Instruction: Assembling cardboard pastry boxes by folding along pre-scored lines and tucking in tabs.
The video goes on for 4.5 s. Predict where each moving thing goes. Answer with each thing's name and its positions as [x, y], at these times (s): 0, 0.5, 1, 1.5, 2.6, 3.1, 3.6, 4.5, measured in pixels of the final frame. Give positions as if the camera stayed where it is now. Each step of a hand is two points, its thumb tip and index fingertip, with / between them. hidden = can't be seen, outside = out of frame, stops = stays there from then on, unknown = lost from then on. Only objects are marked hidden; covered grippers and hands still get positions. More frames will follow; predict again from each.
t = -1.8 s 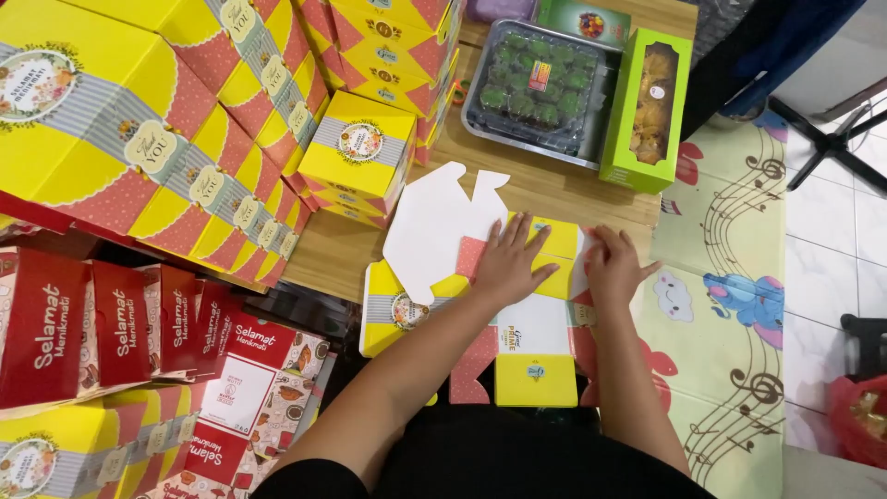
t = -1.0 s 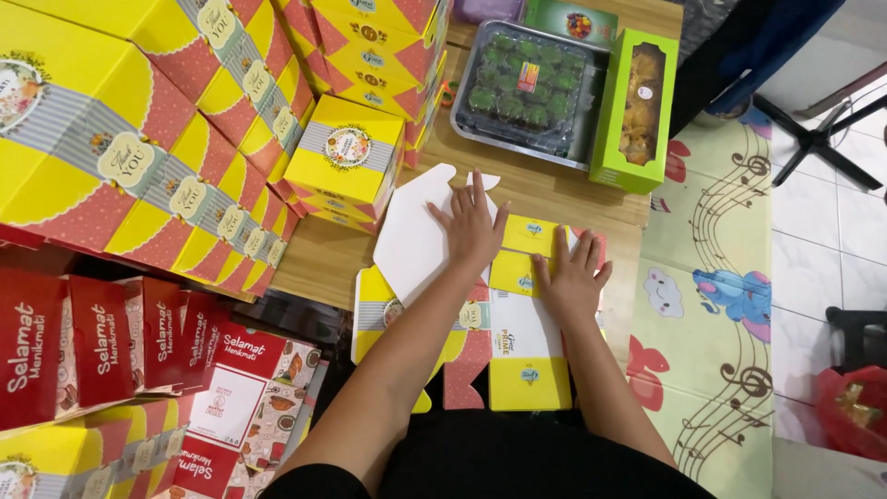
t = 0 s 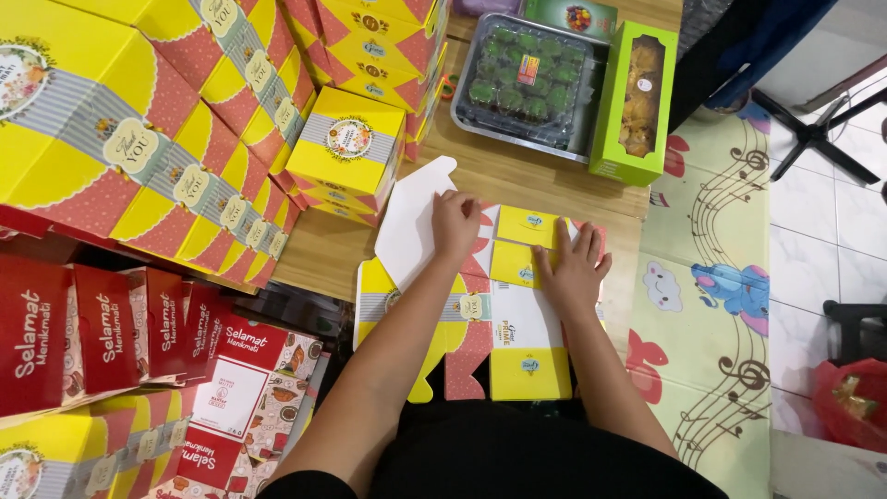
left hand: [479, 202]/[478, 205] [475, 212]/[436, 166] [455, 176]/[432, 154] [443, 216]/[437, 194] [431, 253]/[437, 226] [433, 255]/[440, 221] [523, 276]/[535, 249] [525, 278]/[523, 274]
right hand: [539, 245]/[560, 222] [538, 246]/[559, 223] [539, 246]/[559, 222] [540, 246]/[560, 222] [539, 247]/[559, 223] [584, 257]/[616, 228] [592, 292]/[593, 273] [572, 281]/[572, 284]

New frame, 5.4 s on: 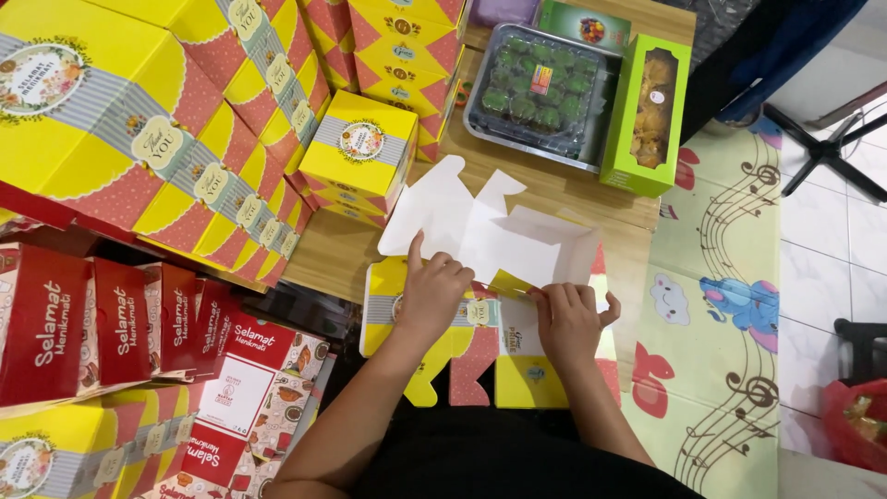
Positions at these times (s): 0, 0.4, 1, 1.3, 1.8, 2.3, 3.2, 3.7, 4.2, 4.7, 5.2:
left hand: [462, 282]/[467, 276] [500, 292]/[511, 284] [496, 282]/[502, 275] [497, 286]/[505, 279] [508, 290]/[519, 288] [521, 295]/[531, 292] [530, 351]/[526, 286] [462, 292]/[471, 284] [463, 275]/[458, 283] [461, 275]/[457, 283] [431, 284]/[447, 274]
right hand: [536, 289]/[542, 295] [531, 291]/[536, 299] [533, 291]/[539, 302] [534, 292]/[537, 298] [532, 292]/[536, 296] [550, 307]/[560, 275] [529, 313]/[517, 302] [552, 300]/[543, 272] [493, 298]/[478, 286] [490, 280]/[486, 277] [479, 283]/[476, 277]

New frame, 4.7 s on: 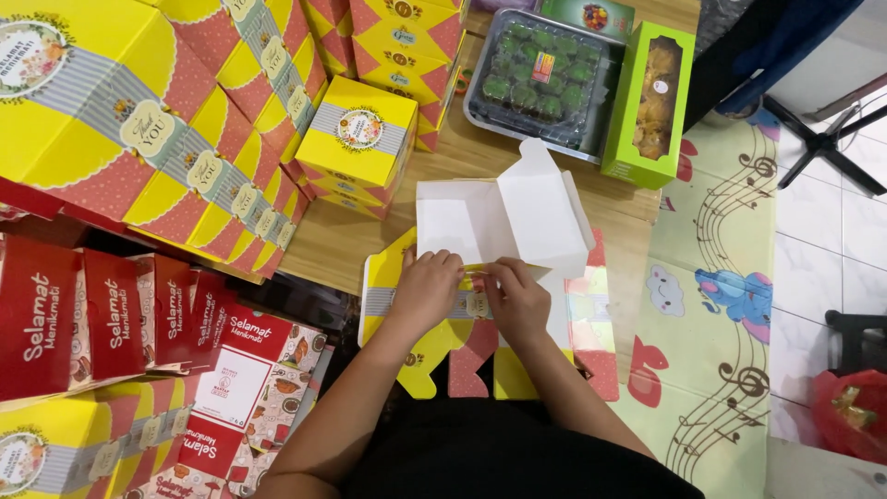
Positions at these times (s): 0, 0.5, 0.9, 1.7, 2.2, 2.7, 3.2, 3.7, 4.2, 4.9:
yellow and pink pastry box: [496, 225] [493, 229] [490, 230] [492, 227] [492, 227] [491, 229] [472, 256] [476, 258] [497, 284] [497, 284]
left hand: [460, 267]/[456, 276] [430, 276]/[446, 267] [427, 270]/[435, 265] [458, 277]/[458, 270] [454, 273]/[458, 269] [464, 278]/[463, 256] [449, 264]/[403, 228] [448, 224]/[433, 219] [426, 261]/[450, 235] [442, 304]/[450, 257]
right hand: [489, 273]/[486, 270] [478, 276]/[476, 270] [477, 276]/[478, 272] [477, 278]/[478, 271] [488, 278]/[471, 264] [465, 280]/[465, 278] [505, 278]/[528, 244] [535, 252]/[542, 224] [565, 271]/[556, 249] [536, 309]/[549, 264]

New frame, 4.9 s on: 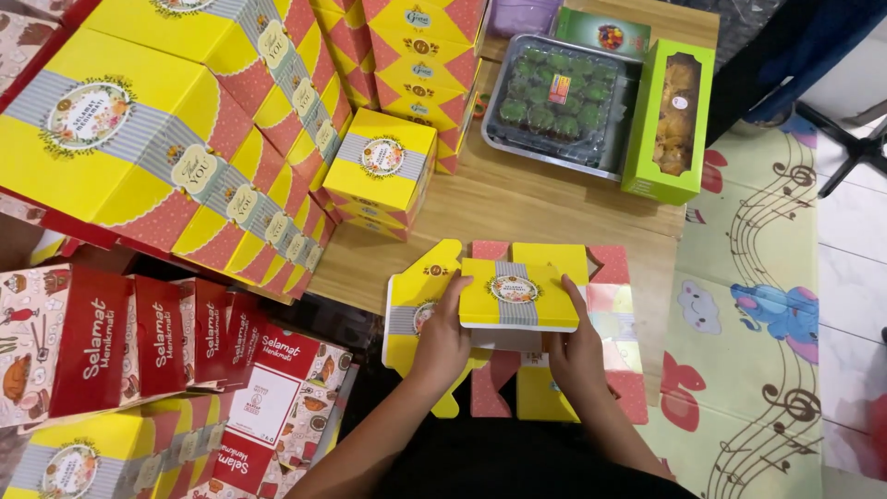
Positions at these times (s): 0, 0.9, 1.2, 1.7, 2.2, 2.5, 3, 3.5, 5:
yellow and pink pastry box: [516, 299] [513, 258] [512, 257] [509, 263] [507, 264] [508, 262] [510, 261] [510, 264] [499, 272]
left hand: [462, 320]/[469, 273] [463, 281]/[469, 236] [461, 284]/[469, 241] [481, 315]/[468, 256] [470, 303]/[470, 283] [466, 300]/[472, 287] [464, 300]/[467, 290] [465, 302]/[467, 297] [493, 334]/[469, 260]
right hand: [556, 323]/[567, 278] [555, 284]/[561, 237] [553, 286]/[553, 241] [548, 320]/[549, 267] [548, 305]/[545, 290] [549, 302]/[548, 292] [550, 301]/[549, 292] [552, 304]/[550, 297] [577, 291]/[570, 271]

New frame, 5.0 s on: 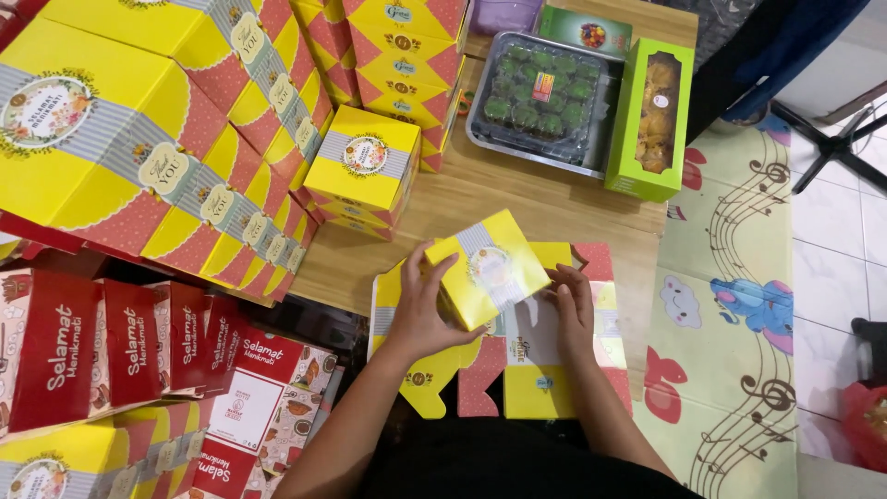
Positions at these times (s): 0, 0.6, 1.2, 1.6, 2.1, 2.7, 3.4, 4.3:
yellow and pink pastry box: [486, 269] [358, 143] [354, 135] [357, 123] stops
left hand: [481, 331]/[457, 257] [398, 190]/[322, 157] [396, 172]/[311, 146] [382, 195]/[294, 169] [329, 203]/[324, 204] [345, 216]/[324, 211] [352, 212]/[327, 205] [357, 214]/[327, 206]
right hand: [564, 287]/[557, 268] [540, 290]/[526, 283] [536, 293]/[522, 287] [536, 294]/[522, 289] [534, 293]/[522, 289] [481, 209]/[473, 192] [442, 174]/[442, 145] [432, 146]/[445, 116]

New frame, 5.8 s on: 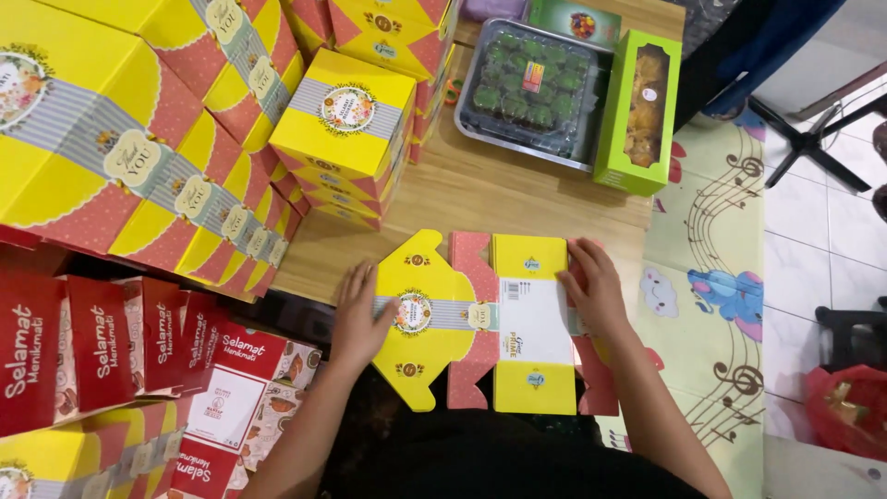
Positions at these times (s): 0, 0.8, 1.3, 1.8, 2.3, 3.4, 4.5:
flat yellow and pink box blank: [495, 317] [503, 315] [502, 314] [571, 316] [506, 275] [496, 278] [506, 274]
left hand: [398, 297]/[375, 264] [418, 298]/[384, 257] [406, 272]/[392, 264] [393, 323]/[402, 325] [364, 338]/[401, 289] [431, 286]/[425, 240] [513, 310]/[506, 252]
right hand: [560, 272]/[567, 246] [612, 288]/[630, 265] [595, 291]/[617, 267] [741, 306]/[763, 293] [643, 321]/[629, 286] [521, 290]/[533, 258] [516, 295]/[528, 259]

